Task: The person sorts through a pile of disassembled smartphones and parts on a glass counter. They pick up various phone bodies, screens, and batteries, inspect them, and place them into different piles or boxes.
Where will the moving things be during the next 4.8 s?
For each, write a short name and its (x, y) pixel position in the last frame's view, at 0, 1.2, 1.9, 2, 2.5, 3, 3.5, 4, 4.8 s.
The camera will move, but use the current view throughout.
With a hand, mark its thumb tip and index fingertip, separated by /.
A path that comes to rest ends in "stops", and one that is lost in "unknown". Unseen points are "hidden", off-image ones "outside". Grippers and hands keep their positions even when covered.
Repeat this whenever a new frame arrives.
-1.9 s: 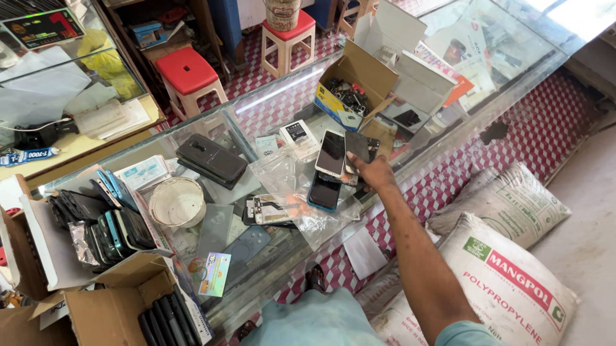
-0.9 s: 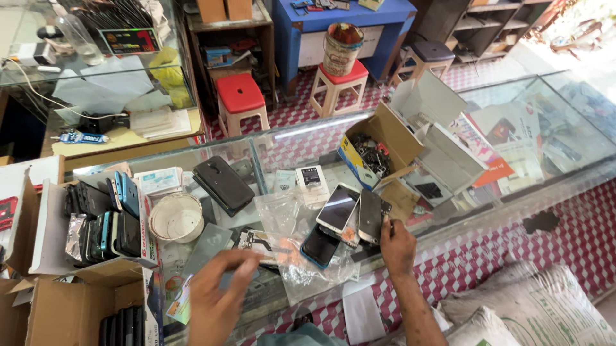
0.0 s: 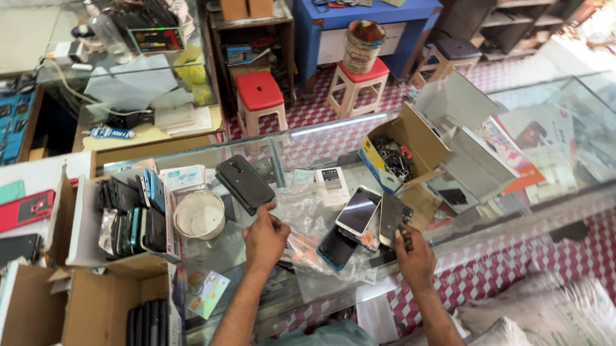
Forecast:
clear plastic bag: (310, 235) (267, 148) (250, 169) (250, 169) (250, 169) (234, 162) (242, 172) stops
phone screen with orange-patched metal back: (300, 249) (300, 249) (300, 249) (300, 249) (283, 249) (284, 248) (286, 252) (266, 261) (251, 251)
left hand: (284, 227)/(272, 207) (255, 140)/(245, 129) (256, 222)/(243, 209) (259, 238)/(240, 220) (269, 257)/(243, 230) (268, 268)/(244, 231) (256, 274)/(261, 227) (240, 281)/(242, 242) (239, 274)/(195, 241)
right hand: (397, 234)/(404, 226) (394, 235)/(399, 222) (368, 219)/(370, 203) (338, 224)/(338, 206) (269, 207)/(274, 187) (234, 210)/(229, 177) (288, 279)/(283, 231) (268, 287)/(250, 239) (261, 275)/(243, 234)

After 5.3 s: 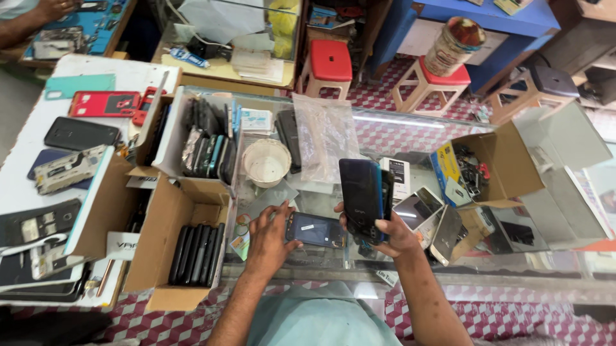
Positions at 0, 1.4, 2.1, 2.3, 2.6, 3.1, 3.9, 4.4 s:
glossy blue phone back cover: (360, 192) (354, 211) (332, 215) (333, 217) (329, 220) (322, 204) (334, 211) (317, 219)
phone screen with orange-patched metal back: hidden hidden hidden hidden (365, 204) (393, 190) (389, 217) hidden
black phone midframe with white and gold patch: hidden hidden hidden hidden (355, 228) (374, 225) (379, 232) (337, 278)
black display panel with orange flex cable: hidden (298, 213) (312, 225) (311, 227) (308, 236) (303, 232) (308, 234) (296, 231)
left hand: (301, 247)/(285, 199) (272, 205)/(298, 180) (333, 222)/(321, 181) (333, 226)/(322, 182) (319, 219)/(320, 181) (298, 197)/(317, 169) (298, 201)/(304, 192) (288, 207)/(308, 187)
right hand: (379, 224)/(347, 197) (354, 236)/(338, 209) (338, 257)/(342, 208) (335, 259)/(343, 208) (346, 245)/(344, 211) (367, 231)/(362, 205) (356, 234)/(373, 208) (334, 274)/(344, 249)

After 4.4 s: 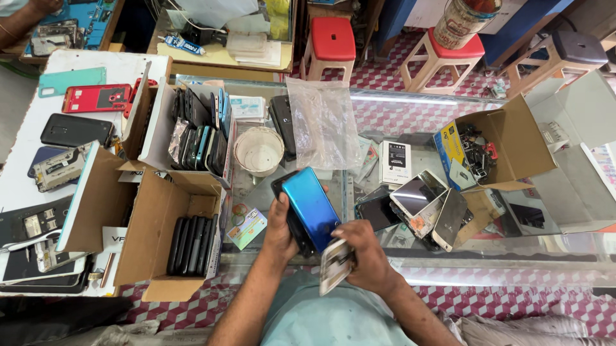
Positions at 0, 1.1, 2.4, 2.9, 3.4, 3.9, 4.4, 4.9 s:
glossy blue phone back cover: (312, 207) (317, 211) (332, 143) (338, 139) stops
phone screen with orange-patched metal back: hidden (366, 198) hidden (363, 163) (368, 186) (383, 186) (360, 190) (355, 190)
black phone midframe with white and gold patch: (335, 264) (366, 238) (322, 182) (354, 202) (336, 205) (316, 193) (317, 195) (314, 199)
black display panel with orange flex cable: (292, 219) (297, 219) (279, 238) (302, 216) (315, 210) (294, 170) (292, 170) (289, 171)
left hand: (281, 196)/(303, 174) (297, 195)/(298, 169) (276, 214)/(282, 206) (305, 201)/(307, 185) (322, 193)/(323, 169) (291, 180)/(311, 153) (289, 183)/(314, 153) (288, 185)/(315, 155)
right hand: (333, 261)/(340, 235) (372, 249)/(338, 225) (339, 200)/(333, 171) (366, 203)/(338, 190) (363, 214)/(351, 181) (411, 185)/(361, 175) (364, 203)/(357, 181) (364, 197)/(362, 181)

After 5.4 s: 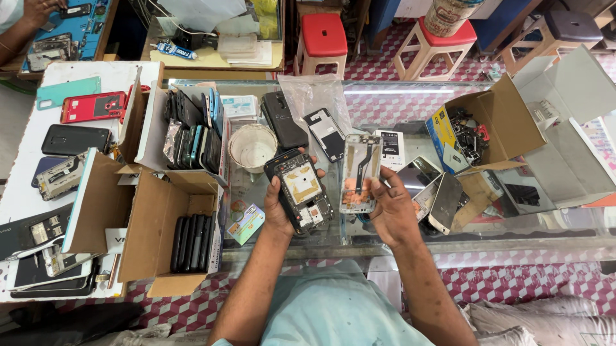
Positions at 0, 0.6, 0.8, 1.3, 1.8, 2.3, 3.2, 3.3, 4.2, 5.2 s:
phone screen with orange-patched metal back: (361, 173) (366, 173) (364, 173) (367, 174) (363, 180) (361, 182) (351, 179) (346, 174) (330, 157) (344, 162)
black phone midframe with white and gold patch: (304, 190) (303, 192) (303, 192) (306, 193) (307, 194) (318, 211) (318, 212) (316, 209) (304, 201) (309, 207)
black display panel with orange flex cable: (278, 165) (277, 168) (277, 167) (281, 168) (282, 169) (299, 178) (300, 179) (297, 177) (282, 172) (292, 172)
left hand: (275, 180)/(301, 149) (274, 180)/(300, 151) (275, 180)/(300, 152) (278, 182)/(303, 153) (279, 183)/(304, 154) (296, 195)/(328, 171) (298, 199)/(332, 175) (293, 195)/(330, 173) (277, 185)/(315, 159) (281, 191)/(323, 164)
right hand: (376, 183)/(375, 168) (386, 184)/(381, 169) (386, 185)/(380, 170) (387, 186)/(382, 172) (382, 184)/(377, 174) (380, 186)/(375, 176) (376, 185)/(366, 174) (377, 183)/(364, 174) (386, 189)/(374, 183) (367, 185)/(355, 180)

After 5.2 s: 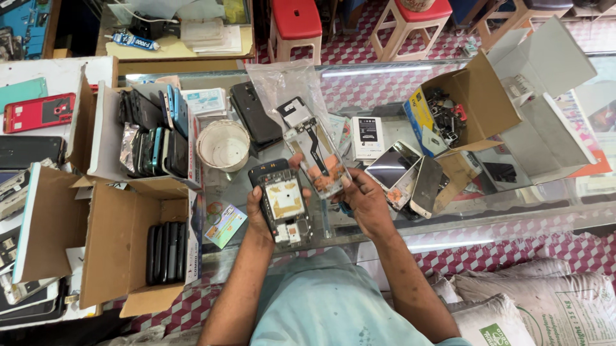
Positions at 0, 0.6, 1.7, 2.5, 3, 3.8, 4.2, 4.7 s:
phone screen with orange-patched metal back: (318, 158) (425, 151) (316, 121) (294, 122) (287, 118) stops
black phone midframe with white and gold patch: (286, 206) (273, 201) (278, 189) (278, 191) (284, 189) (304, 170) (313, 158) (329, 128)
black display panel with orange flex cable: (266, 171) (253, 175) (240, 172) (240, 172) (242, 173) (262, 188) (259, 198) (261, 205)
left hand: (254, 192)/(299, 160) (247, 188)/(275, 158) (244, 183)/(258, 154) (242, 182)/(260, 156) (245, 181)/(264, 154) (254, 176)/(260, 153) (249, 185)/(259, 166) (254, 191)/(262, 175)
right hand: (345, 177)/(334, 172) (397, 185)/(388, 170) (340, 140)/(334, 143) (316, 141)/(322, 128) (312, 169)/(314, 161) (326, 179)/(319, 177) (345, 165)/(329, 164) (343, 137)/(339, 136)

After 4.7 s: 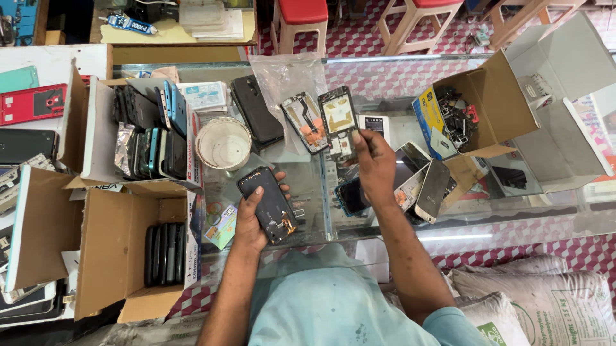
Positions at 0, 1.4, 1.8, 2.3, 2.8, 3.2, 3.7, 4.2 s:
black phone midframe with white and gold patch: (340, 123) (310, 117) stops
black display panel with orange flex cable: (269, 205) (270, 200) (295, 188) (326, 177) (288, 210) (287, 211) (274, 204) (274, 204)
left hand: (262, 189)/(269, 171) (240, 185)/(269, 169) (244, 185)/(292, 152) (252, 180)/(294, 157) (285, 199)/(267, 189) (285, 201)/(260, 186) (381, 207)/(367, 181) (410, 185)/(400, 147)
right hand: (356, 136)/(351, 133) (318, 170)/(322, 157) (322, 203)/(315, 202) (348, 199)/(343, 192) (317, 220)/(319, 207) (445, 191)/(461, 176) (428, 203)/(458, 187) (421, 216)/(460, 185)

